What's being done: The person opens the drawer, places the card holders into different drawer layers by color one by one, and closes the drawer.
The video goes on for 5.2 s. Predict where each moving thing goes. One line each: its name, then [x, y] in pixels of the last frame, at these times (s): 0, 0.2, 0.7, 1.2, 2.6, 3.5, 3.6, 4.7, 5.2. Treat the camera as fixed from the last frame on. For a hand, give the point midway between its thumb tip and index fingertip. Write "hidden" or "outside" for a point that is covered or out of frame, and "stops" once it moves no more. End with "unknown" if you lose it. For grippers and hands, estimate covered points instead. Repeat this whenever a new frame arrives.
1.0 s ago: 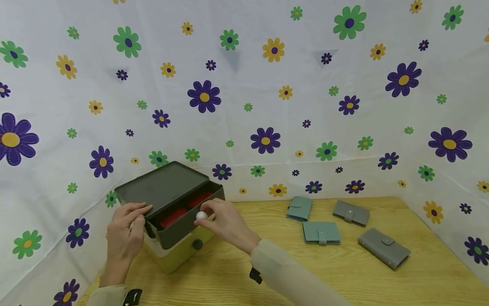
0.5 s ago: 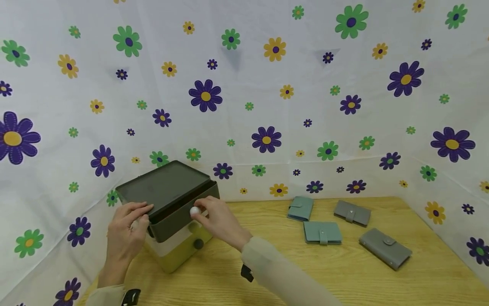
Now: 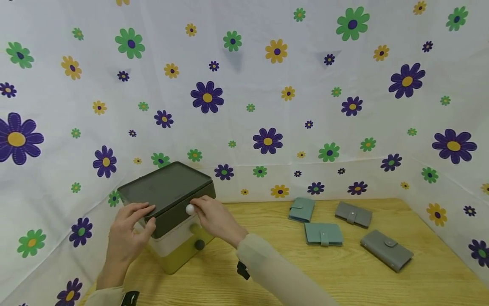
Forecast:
white drawer with yellow-green knob: [187, 230] [187, 230] [187, 230] [186, 229] [194, 234] [201, 240] [203, 240] [213, 249] [214, 249]
right hand: [188, 203] [188, 203] [195, 214] [189, 224] [198, 230] [205, 235] [206, 236] [218, 244] [223, 239]

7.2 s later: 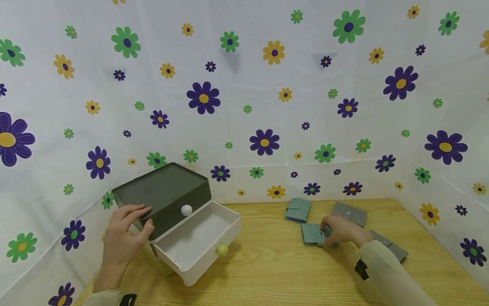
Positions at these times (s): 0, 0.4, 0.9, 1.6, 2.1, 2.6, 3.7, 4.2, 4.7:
teal card holder: [318, 235] [318, 235] [315, 236] [303, 227] [289, 221] [279, 219] [257, 210] [239, 211] [226, 217]
right hand: [311, 233] [314, 236] [310, 237] [298, 227] [285, 222] [276, 220] [255, 211] [239, 211] [227, 217]

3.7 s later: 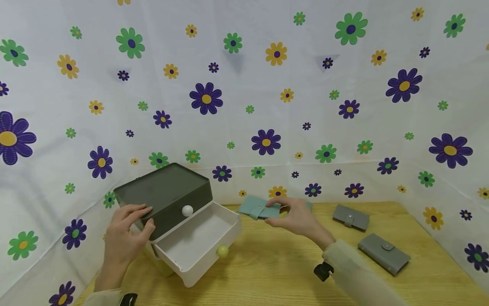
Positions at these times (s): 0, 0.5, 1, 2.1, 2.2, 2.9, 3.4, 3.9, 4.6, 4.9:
teal card holder: [259, 208] [242, 209] [229, 215] [197, 232] [194, 234] [183, 241] [184, 248] stops
right hand: [257, 210] [242, 210] [229, 216] [200, 230] [196, 231] [182, 240] [185, 232] [206, 220] [230, 211] [240, 212]

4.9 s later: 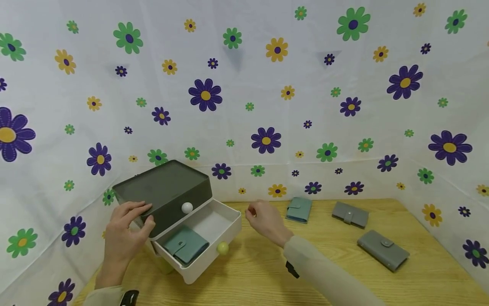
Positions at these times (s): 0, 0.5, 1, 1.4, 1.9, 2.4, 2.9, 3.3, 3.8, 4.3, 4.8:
teal card holder: [299, 209] [299, 209] [299, 209] [301, 206] [295, 208] [294, 210] [294, 211] [292, 213] [283, 209] [268, 201] [255, 196]
right hand: [239, 210] [258, 212] [274, 213] [276, 213] [280, 219] [285, 217] [286, 216] [287, 217] [279, 213] [265, 206] [254, 201]

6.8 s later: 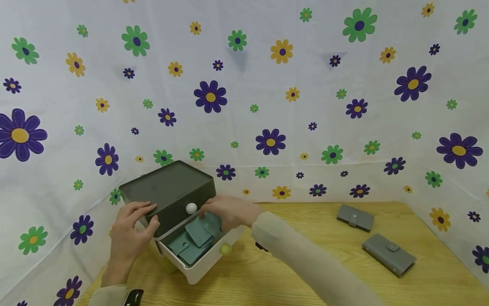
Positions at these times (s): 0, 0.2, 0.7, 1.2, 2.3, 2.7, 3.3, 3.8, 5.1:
white drawer with yellow-green knob: [215, 250] [215, 250] [215, 250] [215, 250] [215, 250] [215, 250] [211, 248] [205, 243] [188, 230]
right hand: [206, 219] [208, 215] [214, 213] [216, 217] [218, 241] [217, 244] [213, 243] [206, 238] [193, 225]

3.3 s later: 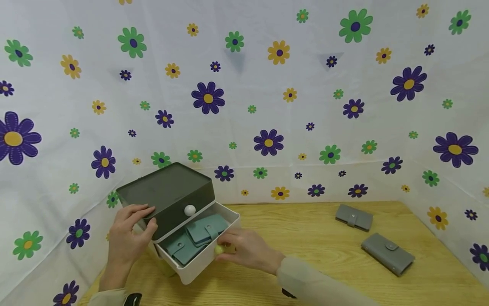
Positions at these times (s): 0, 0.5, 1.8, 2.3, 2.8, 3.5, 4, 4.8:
white drawer with yellow-green knob: [210, 250] [204, 245] [187, 232] stops
olive yellow drawer with dark knob: [169, 269] [169, 269] [169, 269] [169, 269] [190, 250] [192, 254] [200, 258] [208, 265]
right hand: [212, 245] [205, 240] [191, 227] [196, 236] [195, 243] [196, 247] [202, 252] [210, 258]

